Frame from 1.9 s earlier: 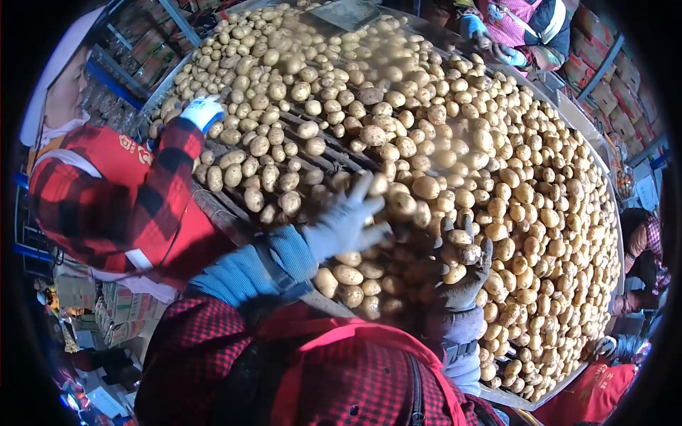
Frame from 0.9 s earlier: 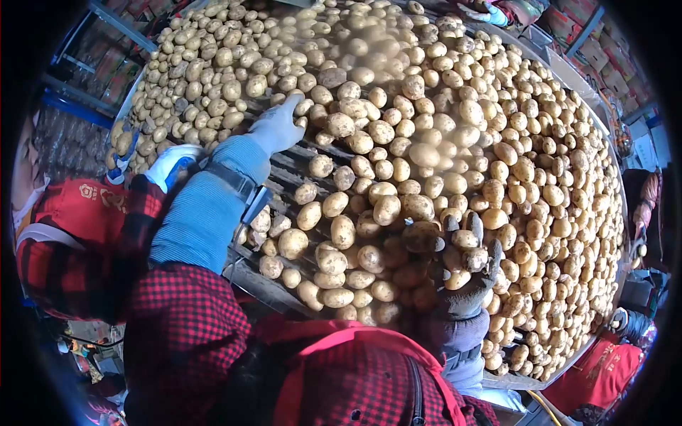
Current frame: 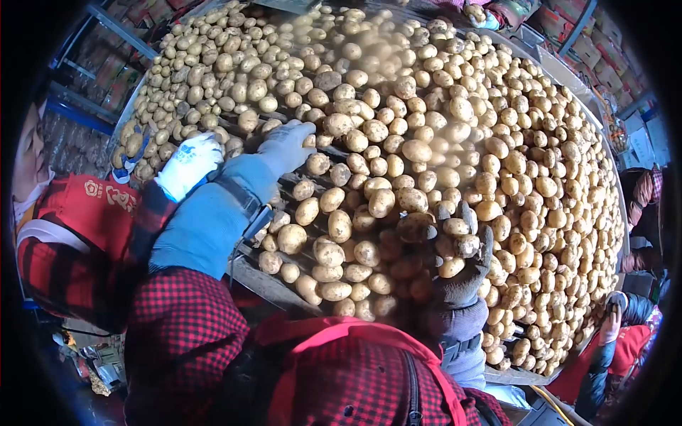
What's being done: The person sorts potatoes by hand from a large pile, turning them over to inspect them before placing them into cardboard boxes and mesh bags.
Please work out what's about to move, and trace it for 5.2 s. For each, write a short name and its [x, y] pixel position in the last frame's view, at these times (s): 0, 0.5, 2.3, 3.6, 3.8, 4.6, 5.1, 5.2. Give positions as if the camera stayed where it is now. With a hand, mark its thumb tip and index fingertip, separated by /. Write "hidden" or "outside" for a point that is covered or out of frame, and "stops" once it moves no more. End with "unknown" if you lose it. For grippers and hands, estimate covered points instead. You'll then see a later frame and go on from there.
handful of small potatoes: [456, 245] [448, 249] [431, 258] [516, 290] [509, 279] [504, 285] [487, 312] [475, 304]
small yellow potato: [308, 140] [311, 160] hidden [482, 217] [495, 230] [475, 204] [487, 244] [484, 249]
left hand: [313, 149]/[310, 130] [309, 166]/[313, 156] [268, 182]/[278, 174] [484, 221]/[485, 194] [492, 243]/[504, 220] [469, 213]/[479, 190] [478, 241]/[495, 239] [472, 250]/[495, 250]
right hand: [487, 230]/[459, 205] [485, 234]/[452, 208] [442, 237]/[430, 210] [542, 295]/[539, 256] [540, 278]/[532, 246] [539, 283]/[526, 248] [496, 300]/[506, 270] [506, 287]/[494, 259]

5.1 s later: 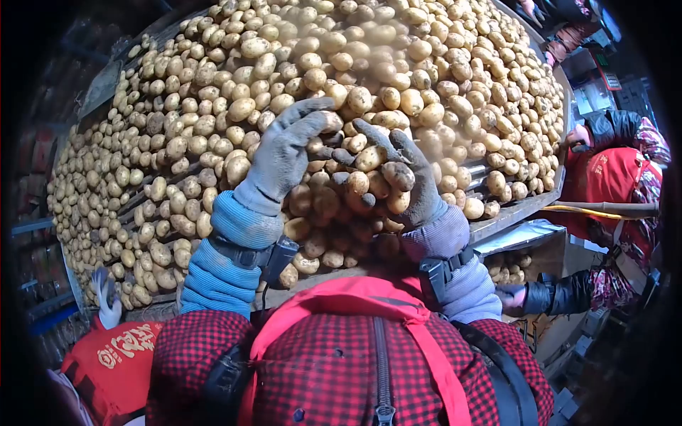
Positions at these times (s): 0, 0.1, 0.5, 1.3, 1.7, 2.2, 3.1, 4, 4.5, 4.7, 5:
handful of small potatoes: [382, 177] [373, 179] [374, 193] [382, 176] [390, 166] [397, 135] [391, 143] [386, 181] [490, 263] [513, 298] [517, 342]
small yellow potato: [329, 121] [331, 127] [335, 151] [295, 141] [304, 151] [363, 187] [331, 122] hidden hidden hidden hidden
left hand: [318, 126]/[333, 111] [322, 138]/[341, 119] [341, 153]/[347, 135] [318, 140]/[317, 117] [328, 149]/[327, 127] [379, 189]/[392, 151] [364, 119]/[351, 85] [376, 166]/[377, 126] [438, 196]/[441, 166] [488, 226]/[498, 203] [474, 228]/[496, 209]
right hand: [377, 158]/[364, 125] [387, 139]/[357, 128] [365, 187]/[355, 146] [388, 154]/[371, 129] [411, 136]/[395, 109] [438, 118]/[407, 95] [382, 157]/[396, 104] [415, 157]/[386, 136] [518, 257]/[502, 232] [531, 297]/[530, 280] [522, 351]/[529, 340]

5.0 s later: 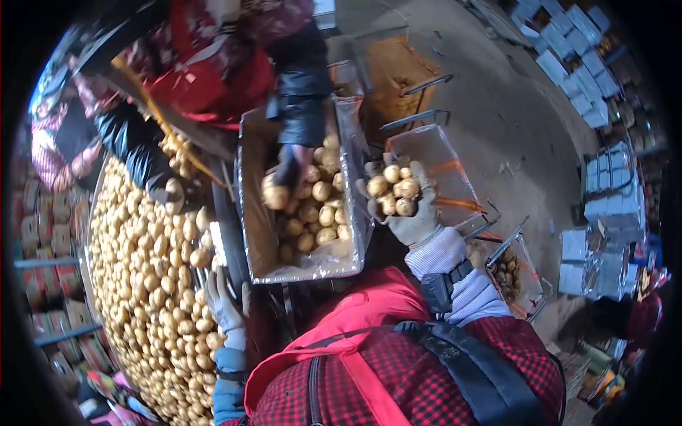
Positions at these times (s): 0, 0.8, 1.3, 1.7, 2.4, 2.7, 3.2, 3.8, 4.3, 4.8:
handful of small potatoes: [393, 190] [416, 97] [406, 102] [349, 73] hidden hidden hidden hidden hidden hidden
right hand: [419, 165]/[393, 160] [437, 90]/[423, 83] [424, 96]/[411, 86] [358, 50]/[349, 52] [415, 118]/[407, 106] [416, 154]/[409, 144] [408, 174]/[399, 161] [395, 210]/[385, 201] [388, 229]/[376, 226] [376, 260]/[380, 235]

